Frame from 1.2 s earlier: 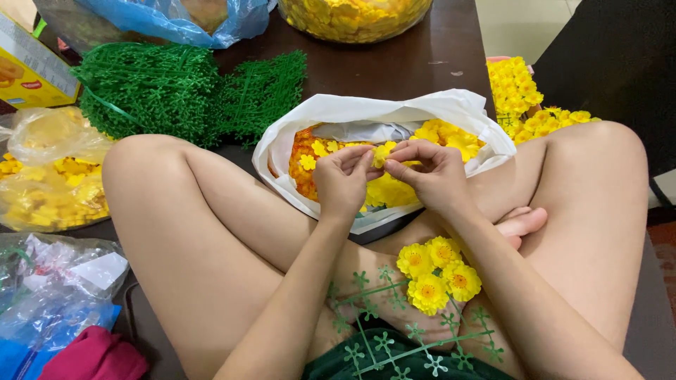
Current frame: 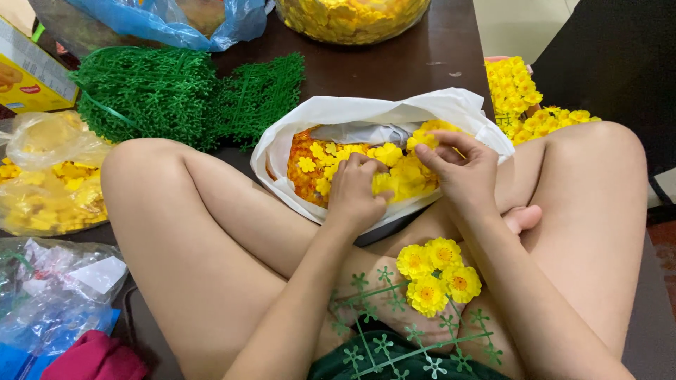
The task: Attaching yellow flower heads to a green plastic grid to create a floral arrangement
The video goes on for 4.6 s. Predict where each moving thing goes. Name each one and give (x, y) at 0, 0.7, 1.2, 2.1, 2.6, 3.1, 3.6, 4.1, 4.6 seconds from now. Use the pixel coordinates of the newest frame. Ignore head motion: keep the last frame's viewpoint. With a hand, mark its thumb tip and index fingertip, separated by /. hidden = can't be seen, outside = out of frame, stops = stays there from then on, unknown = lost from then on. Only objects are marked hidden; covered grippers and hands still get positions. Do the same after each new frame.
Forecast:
layered yellow flower head: (421, 144) (416, 147) (402, 161) (384, 155) (384, 153) (395, 153) (416, 143) (389, 158) (384, 156)
yellow petal piece: hidden hidden hidden hidden hidden hidden (368, 188) (365, 160) hidden
left hand: (388, 195)/(384, 174) (392, 200)/(386, 182) (398, 186)/(381, 161) (382, 153)/(380, 147) (382, 150)/(381, 143) (388, 156)/(393, 144) (369, 199)/(371, 178) (358, 153)/(356, 150) (381, 152)/(380, 143)
right hand: (421, 144)/(434, 134) (409, 145)/(417, 136) (389, 174)/(406, 141) (384, 170)/(389, 155) (383, 169)/(385, 156) (390, 160)/(406, 144) (416, 143)/(409, 129) (384, 166)/(387, 147) (382, 171)/(389, 158)

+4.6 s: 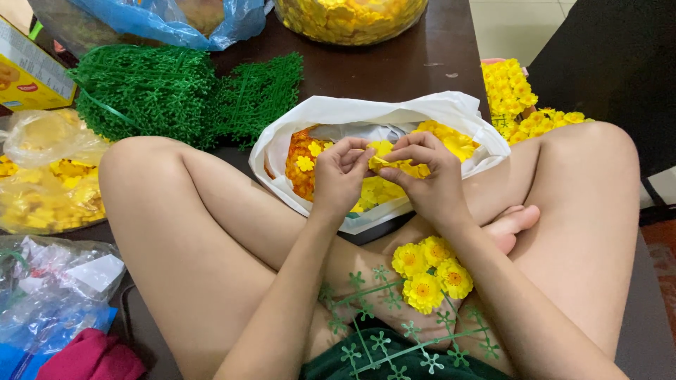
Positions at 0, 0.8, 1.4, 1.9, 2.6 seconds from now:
green plastic grid with yellow flowers: (410, 309) (410, 309) (414, 290) (395, 260) (417, 245)
layered yellow flower head: (381, 155) (396, 159) (498, 191) (423, 240) (407, 250)
left hand: (378, 151)/(378, 142) (384, 154)/(390, 147) (411, 260)/(399, 253) (374, 231)/(372, 222) (404, 216)/(404, 214)
right hand: (379, 170)/(386, 157) (388, 164)/(392, 151) (486, 195)/(491, 175) (407, 252)/(420, 228) (414, 246)/(414, 246)

